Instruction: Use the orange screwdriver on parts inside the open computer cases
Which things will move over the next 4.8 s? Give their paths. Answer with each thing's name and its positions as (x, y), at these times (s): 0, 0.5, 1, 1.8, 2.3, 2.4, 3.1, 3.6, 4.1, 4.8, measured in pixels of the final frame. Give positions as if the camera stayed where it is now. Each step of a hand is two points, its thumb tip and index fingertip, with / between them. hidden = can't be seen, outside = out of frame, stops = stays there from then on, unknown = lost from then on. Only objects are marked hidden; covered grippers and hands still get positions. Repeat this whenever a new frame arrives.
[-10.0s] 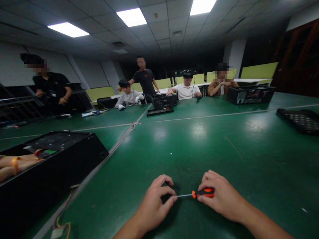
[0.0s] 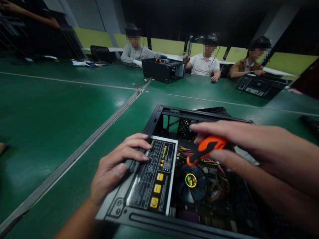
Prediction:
orange and black screwdriver: hidden (192, 144) (189, 145) (194, 150) (317, 191) outside (198, 201) (222, 201) (231, 174) (214, 171)
open black computer case with labelled power supply: (192, 176) (191, 177) (190, 178) hidden outside hidden hidden hidden hidden hidden
left hand: (128, 168)/(145, 164) (127, 170)/(145, 165) (128, 170)/(146, 165) (131, 168)/(144, 163) (209, 193)/(207, 179) (205, 192)/(207, 176) (178, 167)/(146, 174) (74, 119)/(71, 111) (206, 174)/(205, 171) (198, 167)/(198, 166)

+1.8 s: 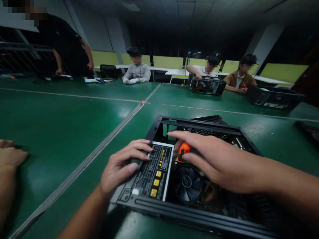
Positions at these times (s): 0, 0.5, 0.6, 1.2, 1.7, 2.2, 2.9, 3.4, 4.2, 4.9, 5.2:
orange and black screwdriver: (183, 151) (296, 188) (300, 216) (193, 198) (216, 200) (226, 178) (210, 175) (214, 175) (213, 177) (214, 179) (214, 179)
open black computer case with labelled power supply: (192, 174) (258, 219) (270, 234) hidden hidden hidden hidden hidden hidden hidden hidden
left hand: (138, 167)/(148, 164) (204, 193)/(202, 181) (201, 192)/(203, 179) (175, 168)/(149, 175) (94, 131)/(91, 125) (202, 178)/(202, 176) (195, 171)/(196, 170) (195, 178)/(196, 180) (194, 175)/(195, 177) (194, 179)/(196, 180) (194, 175)/(196, 177)
right hand: (190, 149)/(174, 134) (286, 177)/(259, 160) (285, 183)/(254, 159) (181, 163)/(170, 153) (204, 182)/(187, 168) (230, 160)/(225, 167) (215, 182)/(209, 176) (222, 178)/(219, 173) (222, 181)/(217, 177) (223, 183)/(217, 180) (221, 183)/(215, 180)

